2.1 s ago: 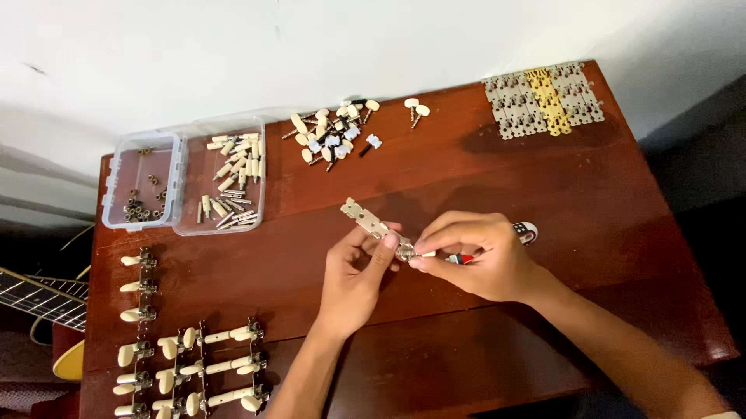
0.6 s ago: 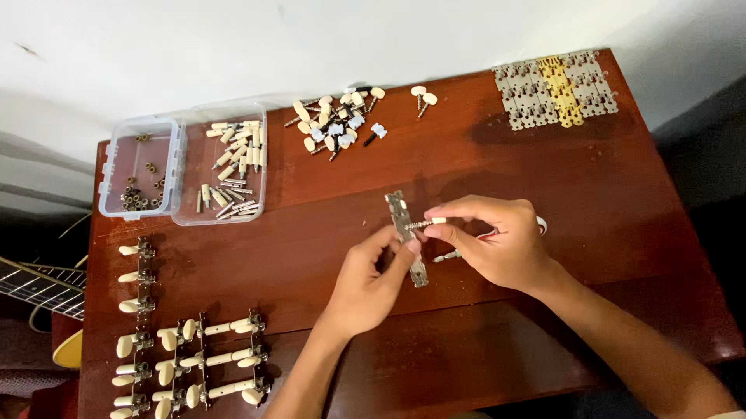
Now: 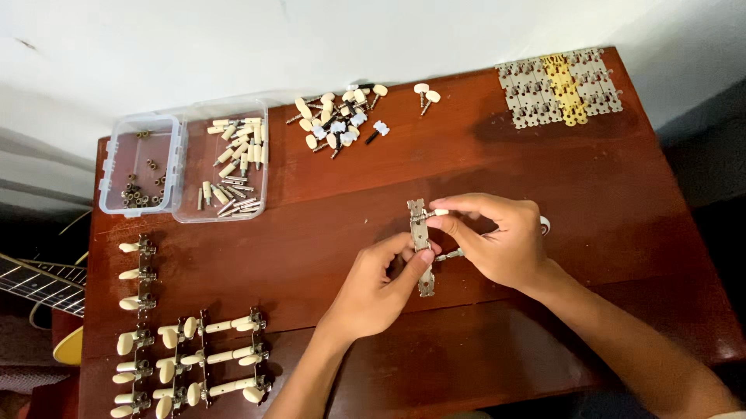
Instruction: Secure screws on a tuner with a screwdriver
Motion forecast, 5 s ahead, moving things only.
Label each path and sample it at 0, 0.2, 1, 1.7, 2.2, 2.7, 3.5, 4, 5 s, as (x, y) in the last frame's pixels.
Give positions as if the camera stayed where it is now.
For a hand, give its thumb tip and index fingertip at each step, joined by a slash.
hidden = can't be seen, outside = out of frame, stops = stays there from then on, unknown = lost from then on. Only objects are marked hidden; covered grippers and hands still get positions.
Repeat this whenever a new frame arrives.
silver metal tuner plate: (422, 247) (422, 250) (432, 264) (433, 265) (427, 256) (425, 255) (426, 257) (431, 262) (431, 263)
tuning key with cream knob: (432, 214) (432, 217) (440, 237) (443, 235) (437, 227) hidden hidden (440, 235) (437, 236)
left hand: (430, 251)/(420, 274) (430, 253)/(419, 276) (435, 277)/(428, 284) (434, 277)/(426, 285) (429, 265)/(420, 282) (431, 268)/(423, 278) (426, 272)/(421, 280) (429, 276)/(424, 283) (433, 278)/(426, 284)
right hand: (433, 215)/(434, 201) (434, 215)/(436, 205) (433, 240)/(423, 221) (436, 241)/(427, 219) (438, 230)/(425, 208) (433, 230)/(424, 225) (434, 233)/(424, 215) (437, 240)/(430, 222) (439, 239)/(428, 221)

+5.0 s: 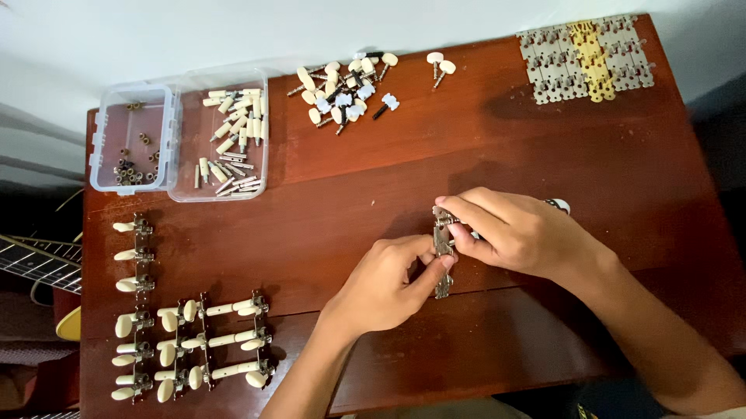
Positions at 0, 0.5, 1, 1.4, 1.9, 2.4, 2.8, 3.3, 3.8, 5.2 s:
silver metal tuner plate: (443, 249) (445, 249) (443, 254) (442, 248) (429, 245) (418, 253) hidden hidden hidden (414, 223)
tuning key with cream knob: (451, 220) (452, 220) (458, 225) (454, 215) (446, 216) (435, 215) (423, 213) hidden hidden (418, 188)
left hand: (445, 264)/(437, 270) (446, 262)/(438, 270) (447, 266)/(434, 282) (445, 260)/(432, 275) (424, 228)/(431, 235) (417, 226)/(418, 223) (402, 227)/(407, 221) (407, 220)/(402, 216) (405, 227)/(401, 230) (403, 211)/(410, 190)
right hand: (453, 223)/(442, 204) (455, 222)/(441, 200) (465, 224)/(446, 206) (458, 222)/(438, 201) (448, 220)/(433, 198) (442, 234)/(427, 196) (389, 220)/(376, 193) (198, 167)/(198, 162) (207, 186)/(208, 168) (440, 184)/(435, 181)

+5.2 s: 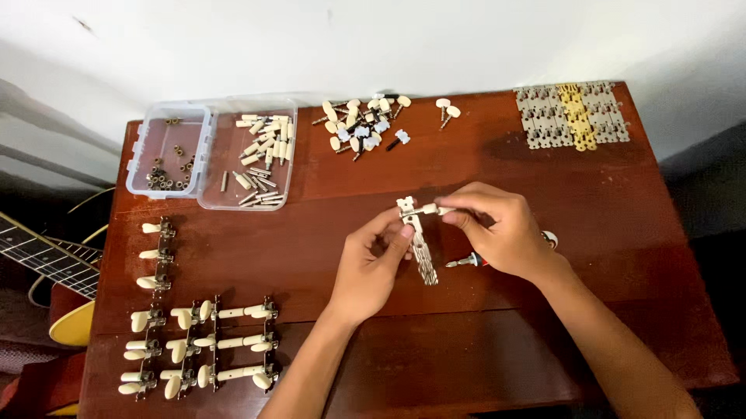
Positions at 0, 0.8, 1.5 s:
silver metal tuner plate: (417, 241) (427, 254) (424, 249)
tuning key with cream knob: (423, 209) (439, 226) (436, 223)
left hand: (408, 229)/(415, 212) (421, 241)/(418, 227) (415, 237)/(415, 229)
right hand: (442, 208)/(439, 205) (433, 225)/(422, 219) (434, 239)/(431, 224)

